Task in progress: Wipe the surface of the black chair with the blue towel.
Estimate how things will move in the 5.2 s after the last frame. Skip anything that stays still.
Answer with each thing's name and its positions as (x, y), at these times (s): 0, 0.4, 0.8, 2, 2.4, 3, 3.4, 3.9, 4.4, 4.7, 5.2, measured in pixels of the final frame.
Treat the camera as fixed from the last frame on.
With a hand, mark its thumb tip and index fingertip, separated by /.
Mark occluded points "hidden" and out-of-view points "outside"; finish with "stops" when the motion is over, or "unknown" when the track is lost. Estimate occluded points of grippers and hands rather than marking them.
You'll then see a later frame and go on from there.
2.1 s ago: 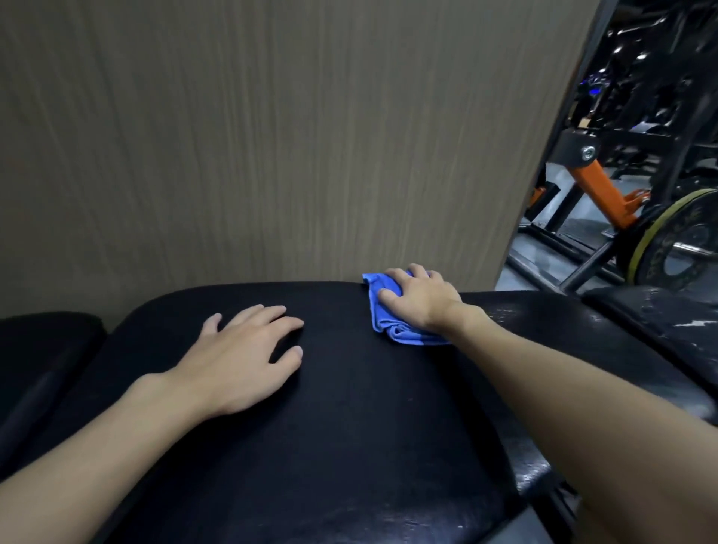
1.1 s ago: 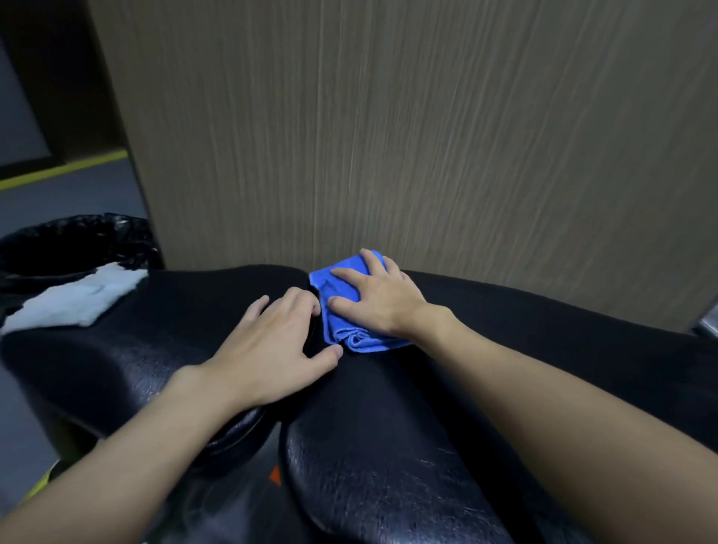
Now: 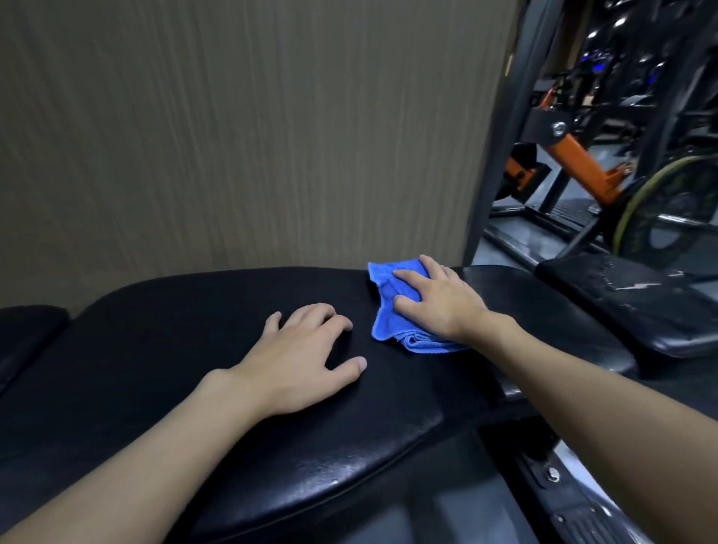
blue towel: (413, 306) (535, 306) (560, 329) (299, 323) (166, 345) (43, 421) (191, 394) (406, 357) (567, 344) (542, 372) (321, 423)
left hand: (365, 357)/(354, 323) (465, 357)/(450, 318) (470, 355)/(455, 319) (141, 399)/(152, 356) outside/(3, 402) outside (65, 533)/(93, 423) (338, 448)/(318, 379) (414, 423)/(396, 362) (359, 437)/(355, 374) (142, 471)/(164, 417)
right hand: (396, 297)/(395, 268) (524, 293)/(524, 269) (531, 303)/(539, 275) (262, 322)/(271, 285) (116, 351)/(136, 305) outside (160, 405)/(154, 351) (388, 357)/(375, 310) (552, 334)/(544, 300) (525, 362)/(514, 321) (278, 425)/(285, 373)

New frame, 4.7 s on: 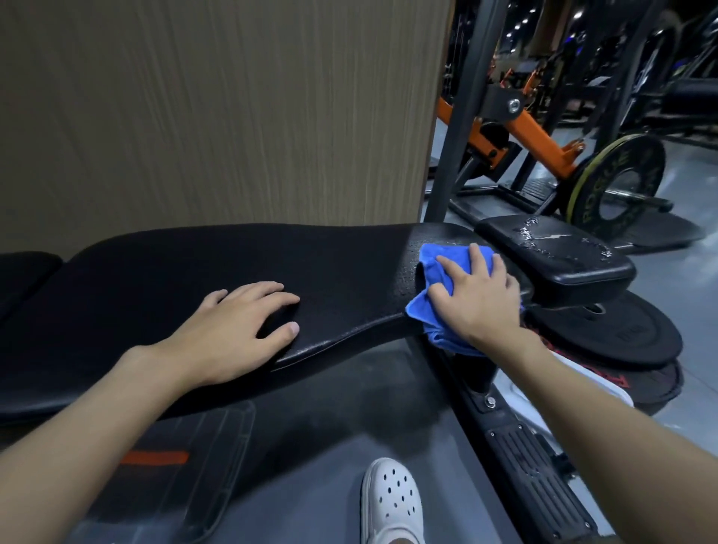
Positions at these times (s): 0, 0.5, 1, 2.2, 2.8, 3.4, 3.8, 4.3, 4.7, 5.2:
blue towel: (454, 295) (273, 327) (66, 371) (196, 360) (410, 307) (507, 293) (488, 270) (451, 236) (433, 233) (328, 237)
left hand: (294, 323)/(301, 293) (131, 350)/(147, 320) outside (72, 362)/(111, 326) (302, 310)/(322, 302) (385, 296)/(394, 284) (376, 251)/(382, 250) (354, 240)/(364, 234) (323, 233)/(332, 229) (197, 239)/(213, 234)
right hand: (439, 285)/(439, 259) (237, 324)/(245, 293) outside/(26, 327) (189, 394)/(197, 345) (394, 321)/(414, 289) (497, 288)/(519, 265) (467, 257)/(485, 233) (429, 222)/(443, 212) (405, 215)/(421, 221) (288, 221)/(314, 231)

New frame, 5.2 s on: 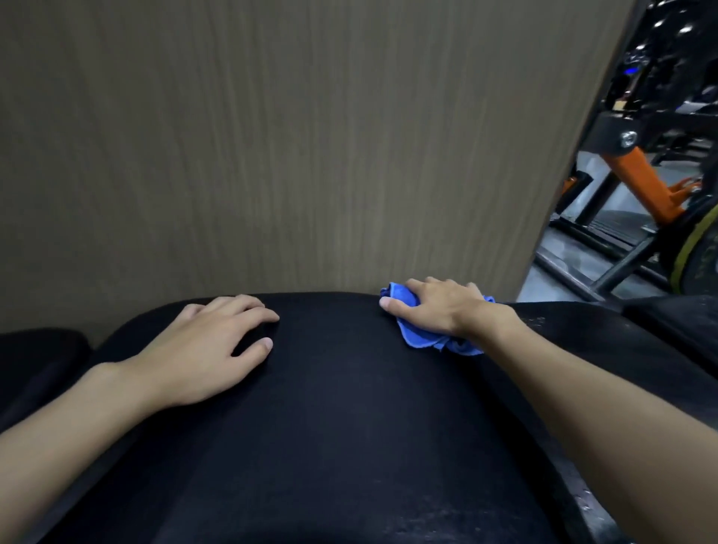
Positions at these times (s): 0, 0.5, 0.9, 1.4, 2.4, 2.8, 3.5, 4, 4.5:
blue towel: (432, 320) (278, 313) (197, 324) (143, 356) outside (290, 542) (651, 404) (704, 364) outside
left hand: (271, 338)/(284, 316) (42, 367)/(80, 340) (6, 360)/(33, 330) outside outside (98, 504)/(143, 456) (586, 411)/(568, 399) (613, 351)/(601, 350) (692, 360)/(665, 344)
right hand: (382, 298)/(406, 304) (219, 299)/(248, 284) (135, 314)/(147, 291) (65, 356)/(75, 347) outside outside/(207, 521) (613, 400)/(608, 342) (694, 350)/(674, 304) outside

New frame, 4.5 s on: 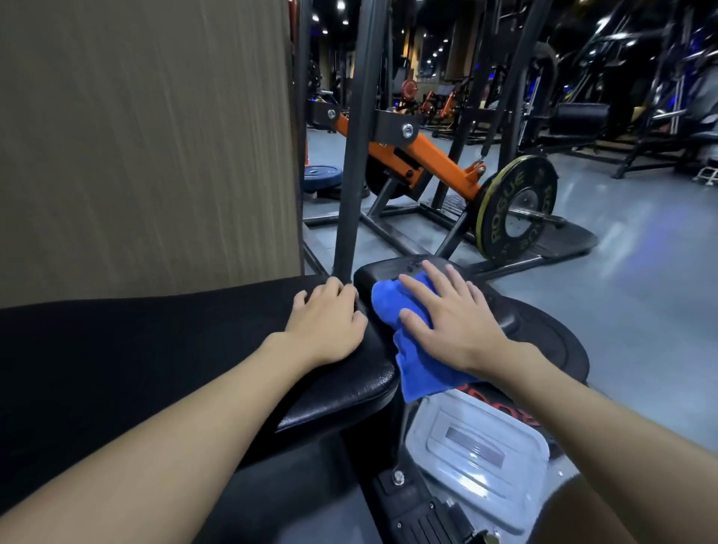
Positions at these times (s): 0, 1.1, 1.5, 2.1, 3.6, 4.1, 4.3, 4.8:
blue towel: (421, 332) (442, 334) (423, 288) (468, 326) (419, 321) (447, 331) (442, 333) (474, 336)
left hand: (358, 310)/(355, 300) (368, 299)/(369, 283) (387, 307)/(377, 282) (398, 313)/(379, 285) (365, 306)/(360, 260) (374, 311)/(381, 286) stops
right hand: (405, 309)/(400, 276) (421, 321)/(415, 280) (399, 273)/(390, 253) (454, 315)/(434, 288) (396, 307)/(381, 279) (427, 322)/(421, 301) (432, 342)/(433, 320) (464, 341)/(466, 318)

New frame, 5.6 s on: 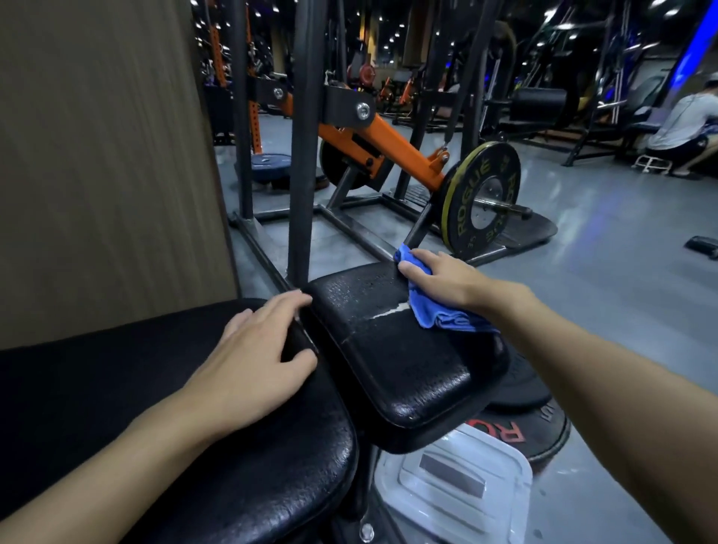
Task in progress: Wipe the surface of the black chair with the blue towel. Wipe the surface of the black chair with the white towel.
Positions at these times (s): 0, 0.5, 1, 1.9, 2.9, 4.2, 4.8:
blue towel: (440, 296) (331, 309) (363, 359) (414, 425) hidden hidden hidden
left hand: (316, 343)/(317, 290) (256, 319)/(254, 269) (245, 322)/(253, 281) (292, 386)/(312, 353) unknown
right hand: (399, 261)/(409, 250) (280, 282)/(281, 287) (324, 352)/(307, 341) (401, 457)/(368, 429) unknown

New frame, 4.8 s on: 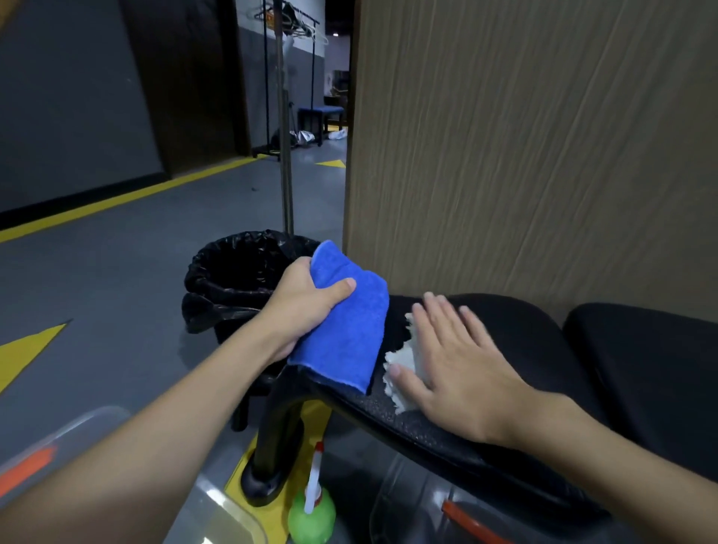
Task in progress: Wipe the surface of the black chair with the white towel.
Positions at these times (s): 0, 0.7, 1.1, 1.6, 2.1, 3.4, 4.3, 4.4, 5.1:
blue towel: (341, 319) (351, 334) (355, 336) (359, 338) (361, 338) stops
white towel: (417, 362) (409, 320) (420, 395) (431, 318) (444, 393) (483, 389) (547, 435) (537, 387) (437, 320)
left hand: (354, 278)/(341, 272) (362, 295)/(368, 272) (369, 297)/(373, 274) (382, 302)/(392, 274) (390, 306)/(397, 279) (406, 313)/(408, 284) (424, 337)/(421, 298) (419, 337)/(420, 300) (409, 319)/(407, 291)
right hand: (395, 361)/(418, 303) (401, 305)/(407, 289) (401, 389)/(420, 331) (418, 303)/(427, 301) (421, 387)/(432, 342) (453, 384)/(460, 328) (519, 436)/(518, 358) (503, 379)/(516, 333) (420, 305)/(428, 293)

